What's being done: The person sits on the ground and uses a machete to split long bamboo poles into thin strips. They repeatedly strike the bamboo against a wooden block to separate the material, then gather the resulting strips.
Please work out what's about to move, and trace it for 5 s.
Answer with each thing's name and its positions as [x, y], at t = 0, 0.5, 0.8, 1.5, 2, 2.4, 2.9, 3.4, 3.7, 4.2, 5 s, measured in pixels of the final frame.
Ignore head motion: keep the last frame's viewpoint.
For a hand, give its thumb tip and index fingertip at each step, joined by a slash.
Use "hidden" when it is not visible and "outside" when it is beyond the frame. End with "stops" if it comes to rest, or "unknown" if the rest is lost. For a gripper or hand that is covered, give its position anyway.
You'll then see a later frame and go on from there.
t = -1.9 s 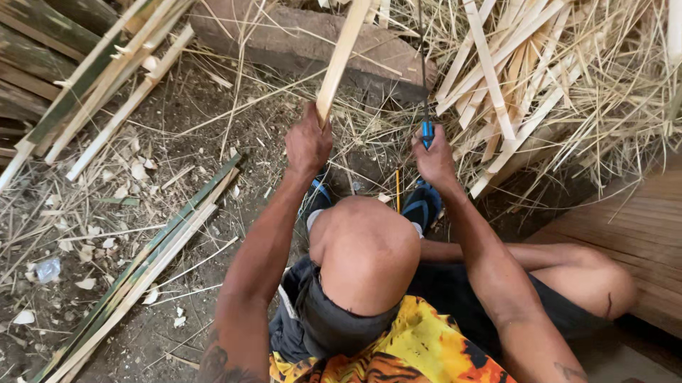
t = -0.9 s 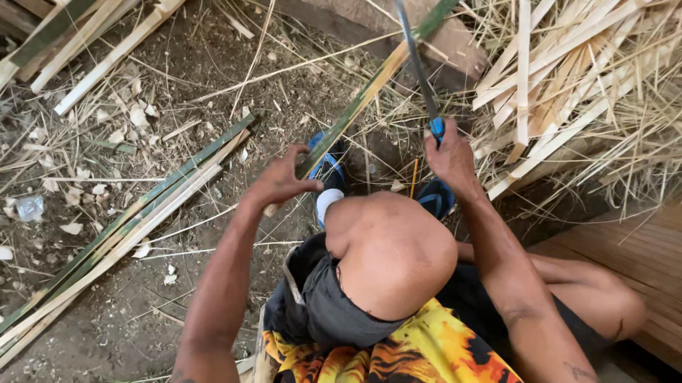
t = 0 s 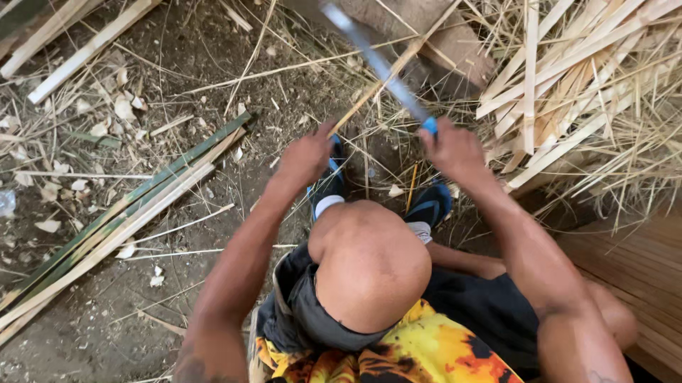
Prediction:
machete with blue handle: [388, 77] [404, 68] [540, 18] [361, 116] [360, 99] [390, 57] [495, 15] [362, 85] [471, 14] [380, 66] [327, 123]
long bamboo strip with green back: [357, 106] [344, 117] [321, 124] [339, 109] [340, 107] [335, 104] [321, 111] [329, 103] [314, 104] [314, 109] [293, 124]
left hand: [327, 138]/[323, 130] [315, 152]/[303, 153] [278, 171]/[267, 175] [301, 148]/[295, 159] [317, 139]/[303, 133] [309, 144]/[296, 143] [292, 153]/[286, 162] [307, 135]/[299, 142] [294, 144]/[284, 148] [303, 133]/[297, 132] [267, 156]/[263, 146]
right hand: [420, 129]/[440, 134] [434, 124]/[448, 123] [510, 70]/[521, 83] [435, 135]/[449, 141] [406, 144]/[420, 141] [418, 126]/[435, 125] [486, 73]/[498, 84] [403, 136]/[424, 130] [472, 69]/[484, 80] [425, 115]/[445, 120] [390, 147]/[409, 139]

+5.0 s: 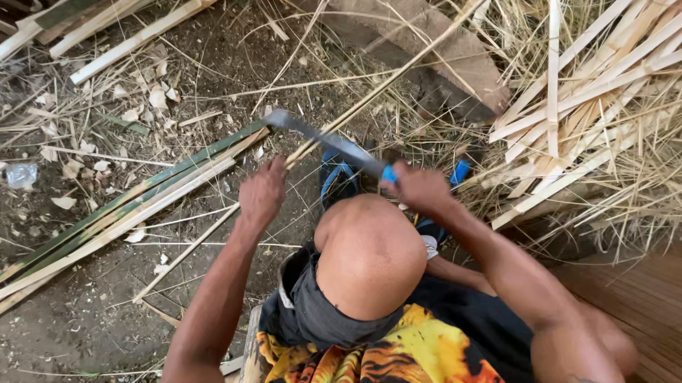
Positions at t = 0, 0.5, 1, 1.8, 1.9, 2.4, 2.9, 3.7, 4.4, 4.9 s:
machete with blue handle: [341, 146] [420, 107] [428, 89] [436, 71] [438, 73] [476, 72] [490, 78] [423, 89] [362, 137] [350, 149]
long bamboo strip with green back: [309, 144] [324, 166] [326, 149] [311, 158] [312, 157] [302, 173] [293, 175] [300, 174] [312, 169] [328, 158]
left hand: [281, 171]/[278, 161] [319, 183]/[305, 171] [314, 136]/[314, 130] [322, 165]/[322, 155] [325, 166]/[325, 160] [310, 167]/[306, 169] [297, 176]/[291, 179] [306, 178]/[300, 169] [316, 174]/[305, 171] [333, 157]/[324, 164]
right hand: [398, 173]/[416, 169] [434, 161]/[448, 161] [448, 147]/[464, 151] [440, 136]/[457, 138] [452, 129]/[467, 137] [470, 126]/[486, 130] [489, 133]/[488, 140] [453, 140]/[464, 144] [408, 173]/[422, 168] [410, 167]/[426, 165]

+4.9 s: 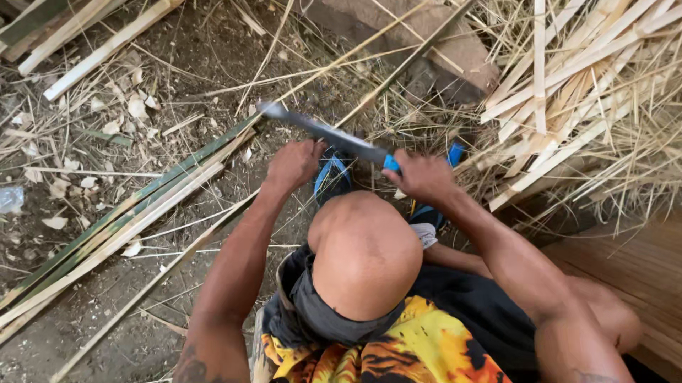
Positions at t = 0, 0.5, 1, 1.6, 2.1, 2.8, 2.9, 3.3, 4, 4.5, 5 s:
machete with blue handle: [336, 137] [480, 51] [370, 99] [355, 116] [493, 60] [344, 136] [446, 65] [361, 125] [409, 69] [497, 46] [391, 87]
long bamboo strip with green back: [314, 149] [299, 166] [313, 154] [334, 131] [292, 170] [314, 154] [296, 165] [303, 158] [331, 131] [297, 169] [318, 156]
left hand: [319, 147]/[311, 155] [310, 165]/[306, 160] [317, 167]/[316, 157] [346, 133]/[336, 132] [298, 168]/[296, 176] [318, 157]/[309, 165] [305, 166]/[298, 174] [304, 161]/[300, 158] [337, 130]/[333, 122] [304, 171]/[299, 173] [322, 159]/[314, 167]
right hand: [399, 152]/[416, 147] [481, 104]/[493, 114] [423, 139]/[437, 142] [410, 154]/[426, 153] [493, 116]/[498, 124] [407, 160]/[421, 152] [456, 134]/[467, 129] [414, 159]/[432, 157] [421, 130]/[439, 132] [488, 92]/[508, 95] [421, 145]/[437, 141]

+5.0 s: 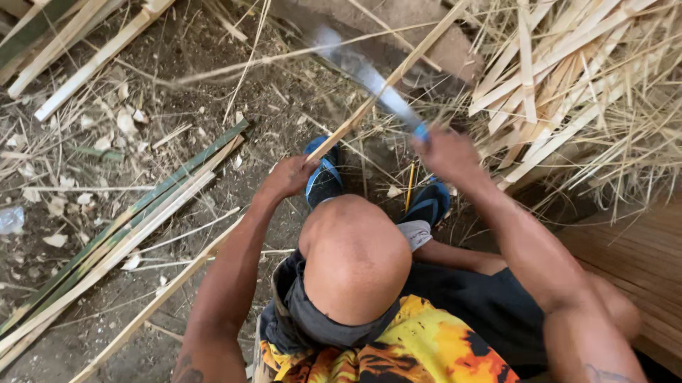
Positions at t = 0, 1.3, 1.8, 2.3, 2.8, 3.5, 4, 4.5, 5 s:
machete with blue handle: [379, 87] [439, 55] [408, 68] [460, 50] [391, 70] [439, 48] [422, 57] [349, 128] [373, 91]
long bamboo strip with green back: [311, 160] [296, 163] [288, 167] [312, 114] [290, 147] [292, 155] [295, 158] [304, 158] [299, 150]
left hand: [316, 163]/[308, 171] [301, 164]/[295, 168] [291, 172]/[286, 176] [353, 82]/[347, 84] [295, 153]/[293, 140] [296, 155]/[283, 159] [300, 159]/[292, 163] [305, 161]/[300, 169] [299, 154]/[298, 148]
right hand: [412, 144]/[430, 138] [444, 109]/[458, 116] [441, 126]/[456, 121] [465, 105]/[480, 108] [438, 112]/[455, 113] [450, 107]/[468, 108] [438, 122]/[454, 127] [408, 155]/[426, 151] [415, 144]/[430, 143]

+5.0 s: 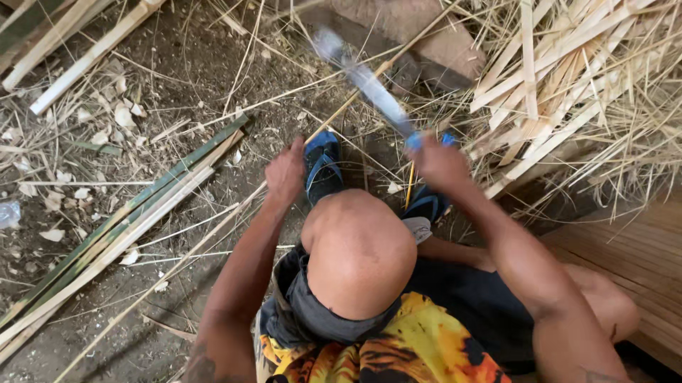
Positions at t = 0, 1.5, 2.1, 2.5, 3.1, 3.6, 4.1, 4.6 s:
machete with blue handle: [373, 90] [394, 79] [466, 57] [499, 37] [468, 45] [378, 86] [390, 74] [379, 83]
long bamboo strip with green back: [298, 149] [317, 151] [317, 133] [304, 137] [290, 175] [335, 133] [335, 124] [321, 137]
left hand: [298, 153]/[298, 147] [317, 156]/[319, 165] [322, 138]/[314, 123] [310, 144]/[301, 139] [297, 178]/[289, 170] [352, 128]/[340, 116] [353, 124]/[338, 115] [326, 137]/[318, 132]
right hand: [415, 144]/[430, 143] [423, 136]/[440, 136] [467, 112]/[478, 114] [486, 85]/[496, 91] [478, 95]/[492, 102] [428, 138]/[444, 133] [418, 136]/[432, 141] [424, 141]/[439, 142]

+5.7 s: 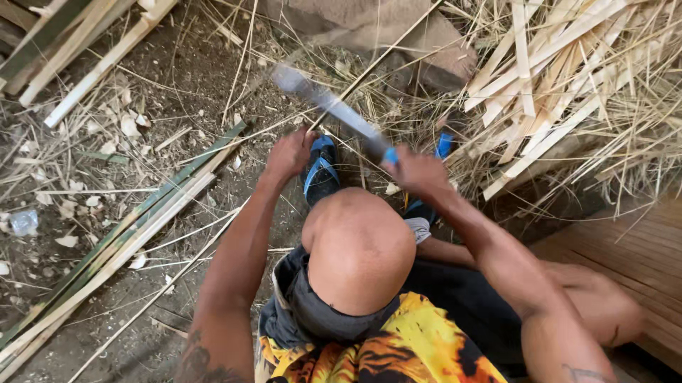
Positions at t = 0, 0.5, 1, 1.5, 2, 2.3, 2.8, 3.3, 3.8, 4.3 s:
machete with blue handle: [341, 112] [522, 40] [359, 89] [407, 70] [464, 58] [339, 117] [463, 46] [333, 135] [332, 142] [432, 53]
long bamboo strip with green back: [304, 136] [294, 146] [311, 153] [295, 164] [294, 161] [304, 152] [280, 178] [299, 160] [298, 157] [310, 137]
left hand: [310, 135]/[307, 137] [301, 145]/[299, 147] [318, 147]/[315, 160] [292, 166]/[290, 182] [300, 163]/[298, 164] [312, 154]/[306, 152] [285, 179]/[280, 177] [302, 163]/[296, 163] [296, 164]/[297, 153] [337, 132]/[328, 101]
right hand: [392, 159]/[407, 147] [500, 82]/[504, 90] [394, 146]/[412, 144] [455, 113]/[473, 110] [457, 121]/[466, 125] [392, 150]/[414, 144] [461, 99]/[473, 105] [397, 162]/[412, 154] [394, 161]/[411, 158] [438, 107]/[451, 115]

